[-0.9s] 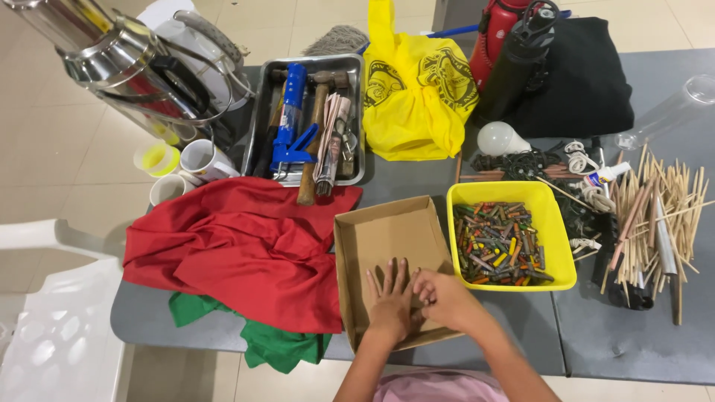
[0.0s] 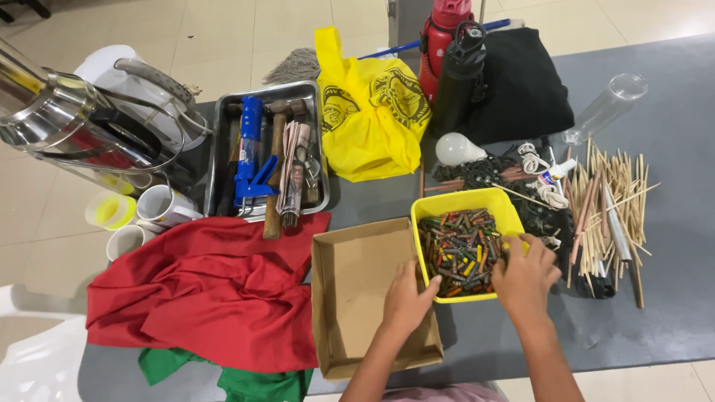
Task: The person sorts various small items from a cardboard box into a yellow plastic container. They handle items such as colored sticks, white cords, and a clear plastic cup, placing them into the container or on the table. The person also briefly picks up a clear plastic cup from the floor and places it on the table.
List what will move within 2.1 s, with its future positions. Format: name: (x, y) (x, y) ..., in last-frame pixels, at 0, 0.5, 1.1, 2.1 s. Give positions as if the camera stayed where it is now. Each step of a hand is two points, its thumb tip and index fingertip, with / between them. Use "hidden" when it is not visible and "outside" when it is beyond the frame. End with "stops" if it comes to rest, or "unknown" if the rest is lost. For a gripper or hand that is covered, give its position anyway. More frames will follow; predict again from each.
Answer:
yellow plastic container of crayons: (469, 245) (465, 249) (466, 254) (419, 249)
shallow cardboard box: (373, 297) (373, 297) (373, 297) (320, 345)
left hand: (440, 279)/(419, 264) (424, 280)/(407, 262) (422, 287)/(402, 267) (385, 327)/(378, 313)
right hand: (501, 264)/(506, 240) (506, 265)/(523, 264) (520, 262)/(528, 259) (461, 268)/(465, 264)

